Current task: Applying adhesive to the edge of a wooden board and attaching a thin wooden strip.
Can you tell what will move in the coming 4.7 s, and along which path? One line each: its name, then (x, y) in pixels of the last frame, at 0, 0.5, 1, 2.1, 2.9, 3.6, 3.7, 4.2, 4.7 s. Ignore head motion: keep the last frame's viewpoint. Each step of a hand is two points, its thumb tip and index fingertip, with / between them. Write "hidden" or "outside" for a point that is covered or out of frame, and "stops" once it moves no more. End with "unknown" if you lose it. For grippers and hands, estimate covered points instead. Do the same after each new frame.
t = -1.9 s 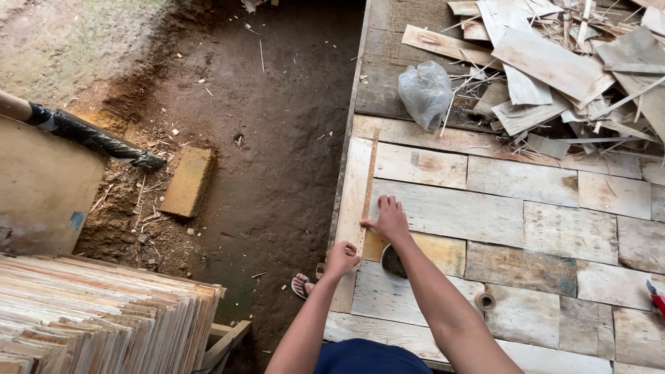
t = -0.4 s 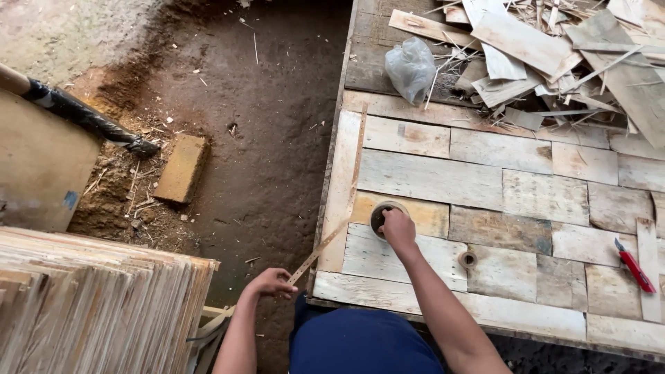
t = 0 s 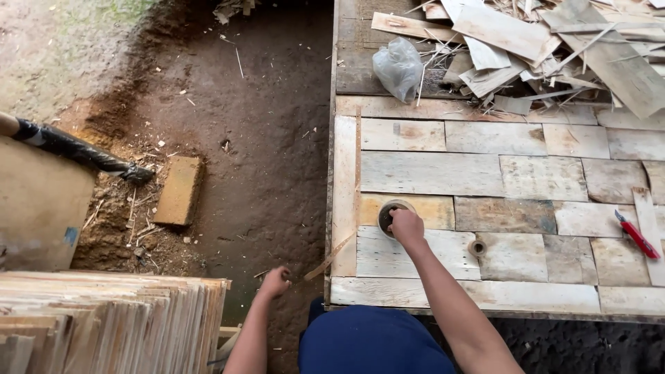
thin brown strip: (357, 203) (355, 193) (357, 191) stops
small plastic cup with dark contents: (397, 219) (394, 221) (394, 217) (410, 218) stops
left hand: (295, 283)/(293, 272) (335, 216)/(337, 214) (386, 224)/(380, 217) (366, 219)/(358, 205) (358, 226)/(356, 218) (357, 229)/(355, 221) (358, 230)/(355, 222) (356, 233)/(355, 226) (356, 236)/(354, 231)
right hand: (390, 228)/(389, 215) (391, 228)/(392, 211) (390, 227)/(392, 210) (403, 224)/(402, 219) (364, 188)/(364, 186) (360, 195)/(361, 195) (361, 196)/(360, 197) (357, 199)/(358, 202) (358, 208)/(359, 211)

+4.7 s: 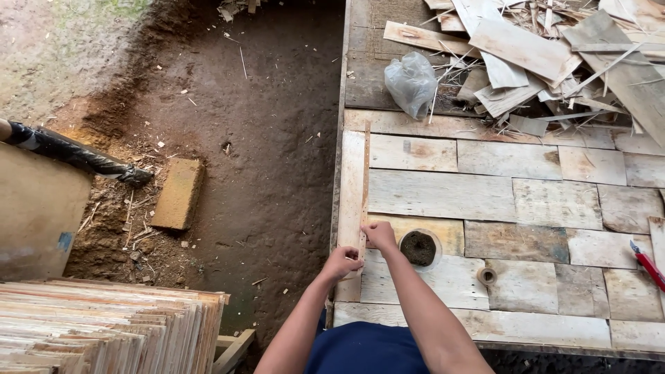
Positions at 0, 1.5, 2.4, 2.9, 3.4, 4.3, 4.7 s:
left hand: (362, 262)/(360, 255) (358, 274)/(355, 263) (358, 284)/(356, 273) (360, 288)/(357, 274) stops
right hand: (364, 228)/(365, 231) (363, 239)/(367, 246) (362, 192)/(376, 191) (361, 200)/(376, 196) (360, 209)/(374, 202) (360, 212)/(377, 204) (359, 217)/(378, 210)

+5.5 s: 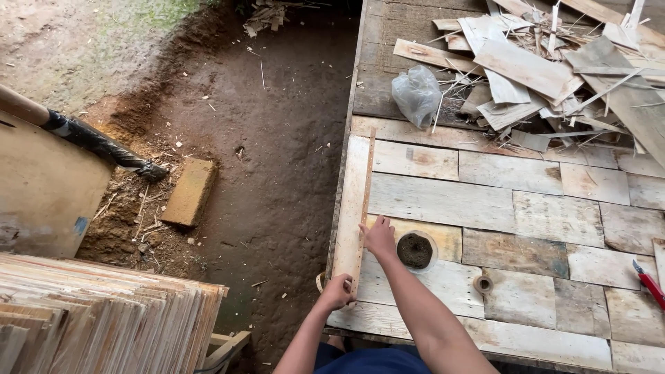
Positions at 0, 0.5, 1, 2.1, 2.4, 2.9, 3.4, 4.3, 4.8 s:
thin brown strip: (365, 213) (364, 214) (365, 216) (365, 221) (365, 221) (367, 235) (366, 229) stops
small plastic cup with dark contents: (417, 251) (417, 251) (417, 251) (418, 263) (418, 263) (416, 261) (415, 263) stops
left hand: (353, 298)/(354, 281) (356, 299)/(353, 283) (354, 301)/(352, 284) (355, 303)/(352, 294) (347, 298)/(341, 294) (325, 330)/(331, 349) (321, 306)/(323, 304) (362, 281)/(356, 278) (359, 288)/(356, 281)
right hand: (359, 223)/(378, 219) (357, 235)/(375, 232) (357, 246)/(374, 240) (405, 282)/(408, 282) (407, 266)/(411, 260) (404, 274)/(404, 247) (406, 268)/(406, 259) (394, 244)/(392, 243) (358, 244)/(370, 243)

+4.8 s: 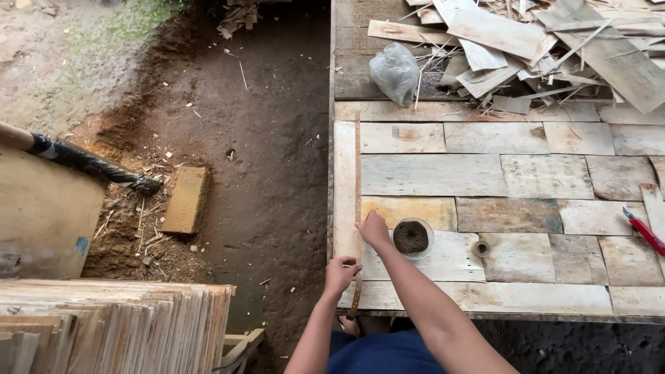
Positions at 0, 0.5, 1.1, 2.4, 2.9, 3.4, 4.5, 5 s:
left hand: (360, 267)/(357, 261) (360, 269)/(356, 262) (361, 272)/(358, 265) (359, 277)/(357, 269) (358, 278)/(356, 271) (359, 279)/(357, 271) (358, 284)/(355, 277) (359, 288)/(357, 280)
right hand: (354, 225)/(365, 223) (353, 232)/(361, 230) (359, 236)/(358, 236) (351, 251)/(354, 252) (393, 232)/(393, 232) (408, 241)/(406, 237) (352, 258)/(356, 260) (358, 232)/(367, 237)

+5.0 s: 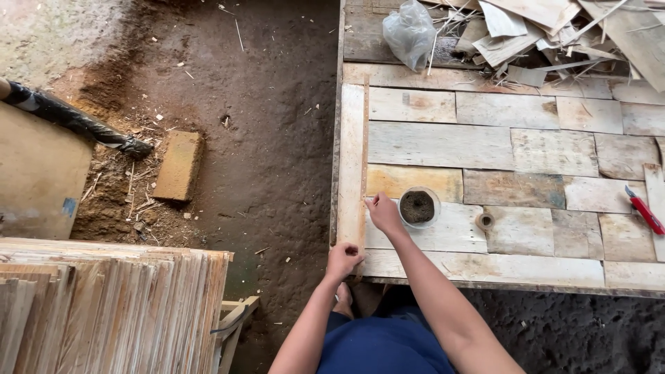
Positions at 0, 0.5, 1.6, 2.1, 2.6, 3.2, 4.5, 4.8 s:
right hand: (364, 201)/(373, 206) (359, 188)/(374, 185) (355, 200)/(377, 194) (357, 217)/(378, 208) (356, 212)/(377, 205) (358, 233)/(379, 219) (409, 207)/(407, 201) (384, 211)/(381, 213)

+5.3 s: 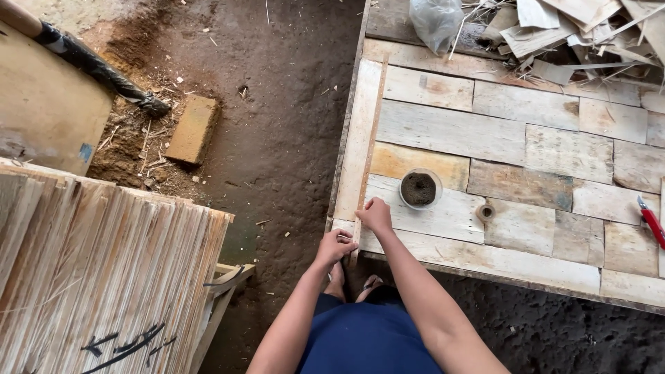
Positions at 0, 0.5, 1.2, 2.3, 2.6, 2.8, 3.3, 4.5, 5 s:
left hand: (357, 246)/(351, 237) (358, 248)/(352, 239) (354, 249)/(350, 240) (354, 254)/(351, 247) (354, 255)/(350, 249) (355, 255)/(350, 249) (354, 255)/(350, 249) (349, 257)/(346, 252) (337, 239)/(351, 230)
right hand: (358, 213)/(366, 210) (354, 216)/(362, 215) (353, 223)/(359, 222) (361, 206)/(375, 208) (356, 211)/(375, 205) (355, 217)/(374, 206) (352, 225)/(373, 209) (369, 221)/(377, 216) (366, 238)/(365, 235)

